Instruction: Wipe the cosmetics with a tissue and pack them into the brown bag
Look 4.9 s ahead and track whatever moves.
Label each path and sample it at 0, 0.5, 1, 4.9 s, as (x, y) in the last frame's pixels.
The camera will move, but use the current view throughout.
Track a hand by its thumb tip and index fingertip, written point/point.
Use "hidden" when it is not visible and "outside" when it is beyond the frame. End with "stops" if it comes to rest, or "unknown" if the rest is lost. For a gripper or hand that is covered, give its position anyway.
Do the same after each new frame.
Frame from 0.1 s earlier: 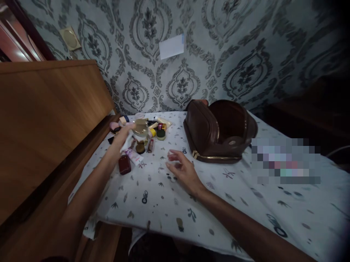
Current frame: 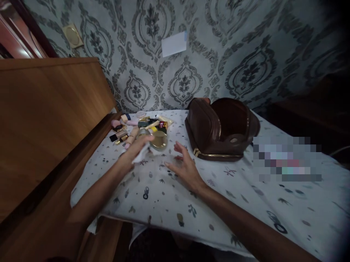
frosted glass jar with gold lid: (159, 140) (168, 160) (168, 159) (171, 158)
white tissue: (141, 154) (153, 163) (137, 161) (167, 152)
left hand: (154, 135)/(155, 137) (157, 159)/(157, 159) (139, 162)/(140, 164) (169, 159)/(174, 153)
right hand: (166, 162)/(174, 143) (164, 167)/(167, 153) (164, 165)/(168, 154) (164, 165)/(167, 158)

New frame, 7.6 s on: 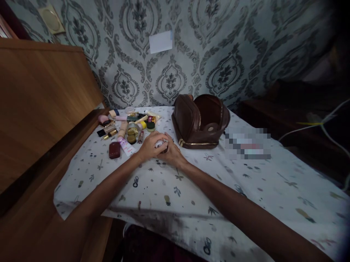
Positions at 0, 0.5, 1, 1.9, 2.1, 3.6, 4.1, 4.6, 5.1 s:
white tissue: (159, 144) (151, 149) (150, 149) (149, 149) (149, 150) (150, 149) (151, 148) (151, 146) (160, 142)
left hand: (166, 143)/(168, 141) (149, 131)/(157, 138) (150, 135)/(154, 142) (150, 135)/(153, 144) (150, 135)/(153, 144) (152, 137)/(156, 140) (155, 140)/(157, 139) (158, 144)/(151, 148) (160, 148)/(161, 149)
right hand: (155, 154)/(163, 132) (154, 156)/(161, 132) (154, 155)/(158, 134) (154, 155)/(159, 135) (154, 155)/(159, 135) (154, 155)/(160, 134) (154, 155)/(162, 132) (154, 154)/(159, 134) (158, 152)/(158, 138)

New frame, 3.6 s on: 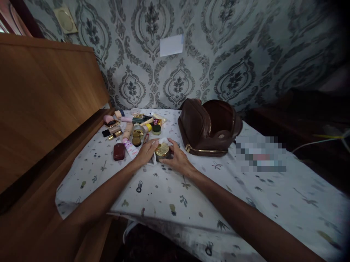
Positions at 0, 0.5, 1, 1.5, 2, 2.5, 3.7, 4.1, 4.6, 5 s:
frosted glass jar with gold lid: (163, 151) (164, 151) (165, 151) (170, 151) (163, 152) (162, 151) (165, 144) (168, 144) (171, 149) (165, 154)
white tissue: (155, 154) (157, 152) (157, 150) (167, 147) (150, 162) (151, 158) (171, 151) (171, 156) (159, 150) (154, 147)
left hand: (158, 140)/(162, 144) (161, 144)/(163, 143) (164, 148)/(156, 152) (167, 153)/(167, 154) (156, 141)/(159, 143) (157, 138)/(160, 143) (168, 155)/(171, 153) (163, 156)/(168, 158) (156, 152)/(163, 140) (159, 142)/(163, 139)
right hand: (159, 160)/(166, 138) (159, 159)/(168, 136) (160, 159)/(165, 138) (164, 157)/(164, 142) (159, 163)/(162, 146) (161, 157)/(164, 146) (174, 139)/(172, 146) (173, 139)/(169, 142) (174, 138)/(173, 145) (169, 143)/(167, 150)

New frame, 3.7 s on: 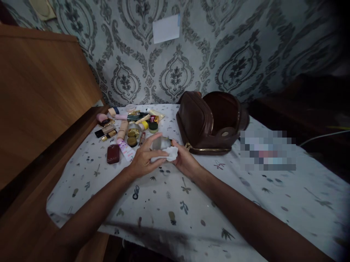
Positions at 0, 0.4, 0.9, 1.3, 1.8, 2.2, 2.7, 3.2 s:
frosted glass jar with gold lid: (162, 145) (165, 145) (169, 150) (162, 157) (167, 146) (168, 140) (159, 150) (166, 156)
white tissue: (168, 154) (169, 159) (155, 153) (149, 150) (162, 149) (159, 150) (151, 156) (149, 168)
left hand: (165, 158)/(168, 155) (160, 159)/(165, 162) (152, 155)/(158, 142) (154, 144)/(158, 140) (160, 154)/(167, 137) (157, 145)/(158, 131) (153, 139)/(156, 137) (153, 144)/(154, 148)
right hand: (171, 139)/(169, 148) (171, 139)/(166, 143) (172, 138)/(171, 145) (166, 145)/(164, 152) (171, 138)/(167, 141) (172, 141)/(172, 139) (157, 160)/(158, 140) (160, 167)/(157, 147)

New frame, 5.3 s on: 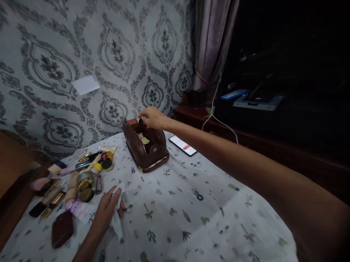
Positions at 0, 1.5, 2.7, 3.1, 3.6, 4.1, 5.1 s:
white tissue: (117, 217) (76, 195) (54, 168) (58, 164) (63, 161) (48, 169) (106, 184)
cream jar with blue lid: (57, 167) (57, 167) (57, 167) (57, 167) (56, 167) (56, 167) (87, 178)
left hand: (123, 188)/(123, 205) (75, 178)/(79, 192) (58, 168)/(54, 164) (53, 165)/(49, 163) (66, 164)/(60, 158) (59, 169)/(54, 164) (112, 183)/(109, 177)

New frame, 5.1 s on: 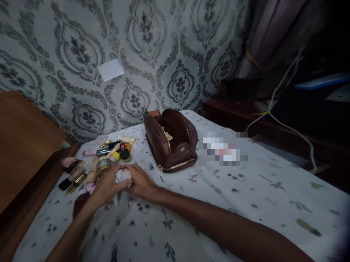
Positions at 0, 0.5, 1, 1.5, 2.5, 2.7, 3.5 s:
white tissue: (122, 177) (118, 195) (125, 184) (111, 201) (113, 197) (112, 198) (108, 203)
cream jar with blue lid: (88, 168) (108, 187) (112, 180) (105, 193) (105, 200) (101, 197) (94, 197)
left hand: (128, 177)/(126, 170) (113, 171)/(117, 167) (129, 180)/(126, 166) (108, 168)/(118, 166) (118, 171)/(123, 166) unknown
right hand: (124, 187)/(121, 166) (119, 191)/(121, 171) (129, 178)/(124, 169) (123, 192)/(115, 178) (120, 197)/(120, 181) (118, 192)/(120, 173) (116, 191)/(118, 177)

